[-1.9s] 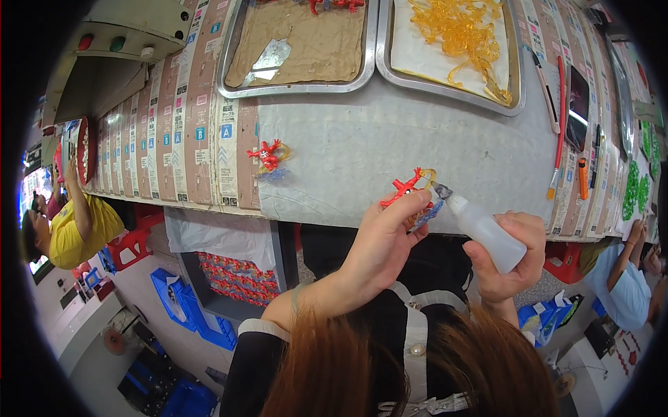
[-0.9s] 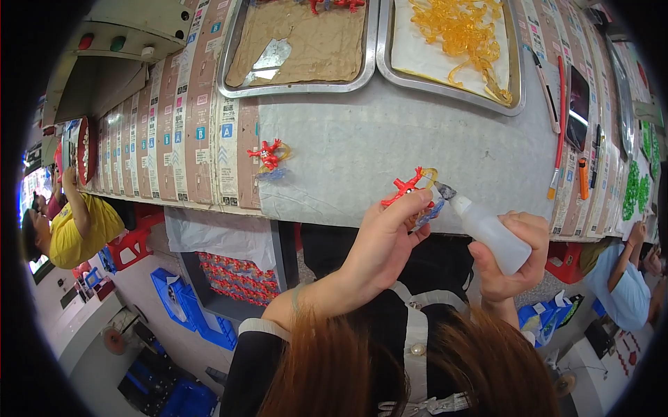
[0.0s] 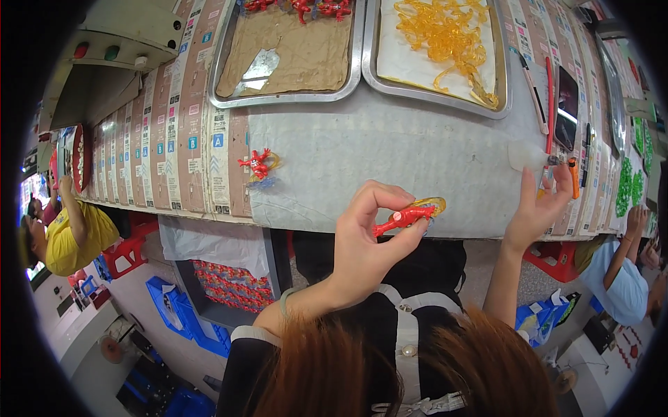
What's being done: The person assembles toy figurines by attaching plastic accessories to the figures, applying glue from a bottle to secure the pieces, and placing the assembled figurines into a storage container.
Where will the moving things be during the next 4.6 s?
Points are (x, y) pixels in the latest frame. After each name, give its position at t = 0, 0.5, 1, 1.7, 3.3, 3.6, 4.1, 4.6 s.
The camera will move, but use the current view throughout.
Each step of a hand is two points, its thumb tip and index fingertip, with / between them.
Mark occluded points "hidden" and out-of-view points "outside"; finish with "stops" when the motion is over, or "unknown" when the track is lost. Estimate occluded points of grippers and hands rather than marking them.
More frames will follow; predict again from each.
white plastic glue bottle: (529, 157) (496, 155) (535, 138) (529, 139) stops
red figurine with blue base and yellow accessory: (410, 216) (407, 218) (416, 224) (422, 235) (431, 231) (432, 232) (431, 239) (430, 228)
left hand: (421, 226)/(408, 211) (415, 224)/(403, 208) (415, 225)/(412, 209) (434, 248)/(421, 240) (445, 246)/(427, 243) (446, 248)/(429, 243) (445, 253)/(430, 243) (443, 244)/(431, 237)
right hand: (536, 171)/(559, 167) (507, 186)/(517, 155) (528, 146)/(538, 135) (454, 247)/(452, 230) (462, 242)/(460, 223) (460, 242)/(460, 226) (460, 254)/(463, 239) (457, 236)/(457, 221)

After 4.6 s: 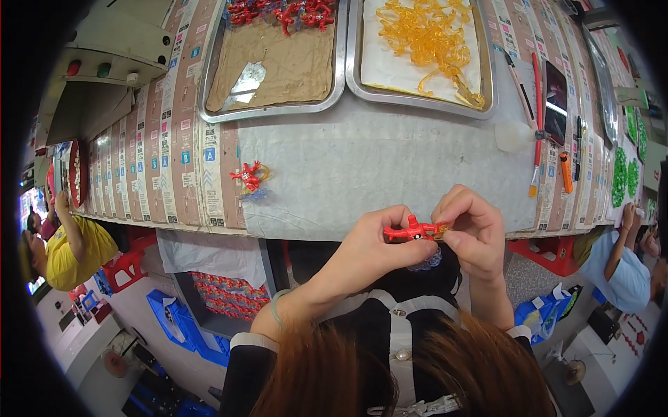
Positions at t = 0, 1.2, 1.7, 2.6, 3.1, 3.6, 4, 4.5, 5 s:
red figurine with blue base and yellow accessory: (417, 232) (420, 225) (425, 237) (283, 152) stops
red figurine with blue base: hidden hidden hidden hidden hidden hidden (293, 27) (305, 139) (329, 171)
pile of red and blue figurines: (283, 13) (283, 13) (283, 13) (283, 13) (299, 4) (263, 36) (268, 40) stops
left hand: (430, 248)/(419, 242) (433, 235)/(435, 227) (416, 242)/(425, 210) (262, 88)/(247, 79) outside (313, 47)/(306, 38) (296, 36)/(296, 31) (270, 136)/(316, 122) (298, 167)/(331, 147)
right hand: (445, 240)/(444, 224) (453, 218)/(450, 203) (452, 243)/(457, 239) (464, 188)/(471, 157) (453, 184)/(456, 164) (460, 113)/(461, 99) (440, 57)/(436, 45) (431, 40)/(427, 28) (443, 73)/(440, 66)

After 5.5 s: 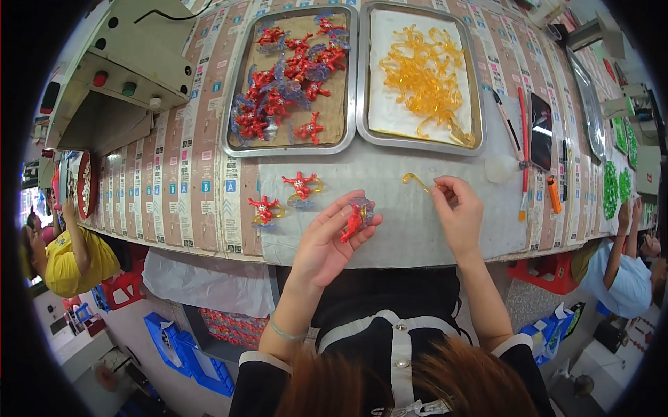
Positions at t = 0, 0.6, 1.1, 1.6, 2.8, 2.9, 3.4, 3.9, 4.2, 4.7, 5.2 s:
red figurine with blue base: (356, 218) (367, 229) (382, 242) (392, 254) (392, 250) (391, 250) (392, 242) (394, 238) (387, 232) (409, 225) (403, 228)
curved translucent yellow accessory: (416, 180) (424, 190) (418, 239) (396, 247) (395, 254) (396, 254) (397, 237) (399, 229) (396, 226) (414, 218) (421, 226)
left hand: (345, 210)/(360, 194) (359, 222)/(376, 203) (375, 230)/(385, 210) (386, 243)/(398, 224) (382, 257)/(387, 233) (382, 260)/(385, 234) (379, 236)/(384, 215) (379, 217)/(392, 205) (369, 208)/(383, 202) (389, 221)/(383, 192) (404, 241)/(406, 223)
right hand: (437, 191)/(441, 178) (427, 197)/(427, 189) (422, 242)/(420, 237) (403, 262)/(408, 252) (396, 261)/(409, 259) (395, 260)/(409, 258) (407, 251)/(414, 241) (412, 243)/(408, 235) (402, 247)/(404, 230) (411, 240)/(421, 221) (425, 233)/(423, 224)

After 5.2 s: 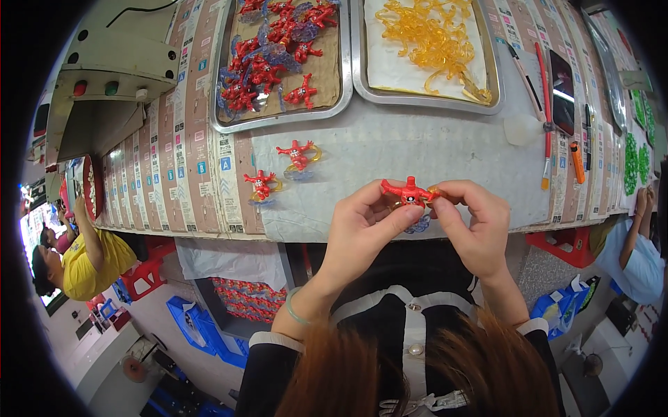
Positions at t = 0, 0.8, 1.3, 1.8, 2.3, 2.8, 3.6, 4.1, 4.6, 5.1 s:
white plastic glue bottle: (522, 130) (522, 130) (522, 130) (522, 130) (522, 130) (523, 129) (493, 238) (486, 237) (483, 249) (483, 233)
red figurine with blue base: (412, 197) (410, 188) (412, 202) (419, 208) (418, 228) (398, 213) (399, 195) (398, 196) (399, 187) (392, 181)
curved translucent yellow accessory: (433, 195) (431, 190) (436, 207) (426, 204) (419, 216) (410, 203) (407, 187) (406, 190) (405, 185) (408, 179)
left hand: (414, 212)/(416, 192) (414, 199)/(411, 191) (416, 216)/(414, 194) (408, 212)/(415, 172) (423, 232)/(430, 202) (387, 210)/(392, 171) (400, 211)/(393, 167) (403, 215)/(395, 170) (404, 207)/(398, 166) (394, 198)/(388, 165)
right hand: (438, 202)/(436, 191) (440, 193)/(436, 186) (439, 211)/(439, 196) (430, 231)/(436, 221) (428, 229)/(436, 221) (522, 134)/(544, 124) (483, 272)/(511, 219) (470, 264)/(504, 216) (454, 270)/(503, 232) (451, 238)/(483, 210)

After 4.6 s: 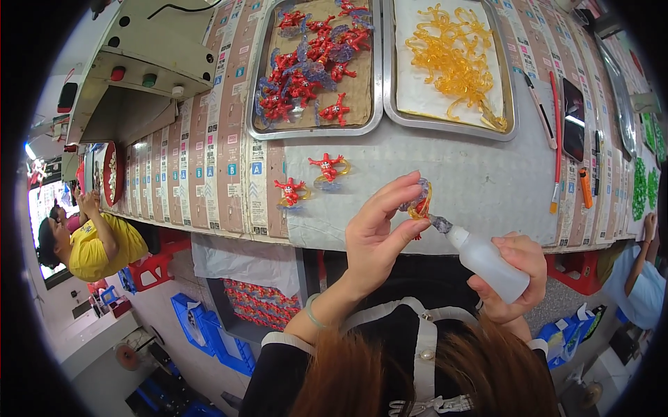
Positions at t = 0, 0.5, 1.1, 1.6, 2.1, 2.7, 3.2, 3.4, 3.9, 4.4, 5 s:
white plastic glue bottle: (487, 263) (486, 248) (538, 168) (516, 157) (519, 156) (522, 161) (528, 162) stops
red figurine with blue base: (419, 207) (412, 201) (416, 196) hidden hidden (411, 200) (418, 205) (417, 200) (416, 202) (433, 210) (441, 207)
left hand: (422, 225)/(419, 189) (412, 217)/(409, 187) (411, 188)/(423, 173) (440, 141)/(455, 137) (417, 149)/(436, 151) (400, 188)/(420, 173) (412, 190)/(429, 181) (405, 188)/(425, 178) (405, 185)/(421, 173) (424, 192)/(438, 182) (432, 186)/(445, 176)
right hand: (462, 284)/(507, 251) (461, 256)/(492, 232) (524, 171)/(542, 158) (499, 165)/(519, 152) (503, 157)/(525, 145) (507, 163)/(531, 150) (520, 173)/(554, 169) (508, 194)/(547, 183) (424, 218)/(430, 195) (452, 215)/(449, 204) (465, 206)/(463, 196)

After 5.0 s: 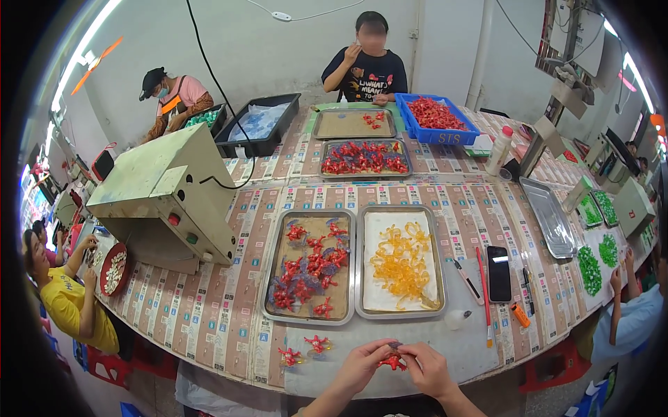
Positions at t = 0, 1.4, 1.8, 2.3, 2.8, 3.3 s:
red figurine with blue base: (394, 359) (390, 352) (396, 355) (410, 350) (391, 337) (391, 344)
left hand: (387, 348)/(396, 342) (378, 341)/(390, 331) (384, 344)/(397, 333) (397, 341)/(406, 331) (384, 331)/(394, 322) (384, 335)/(391, 329)
right hand: (407, 356)/(405, 350) (393, 359)/(399, 343) (395, 363)/(405, 348) (408, 353)/(418, 339) (435, 336)/(446, 326) (445, 335)/(458, 325)

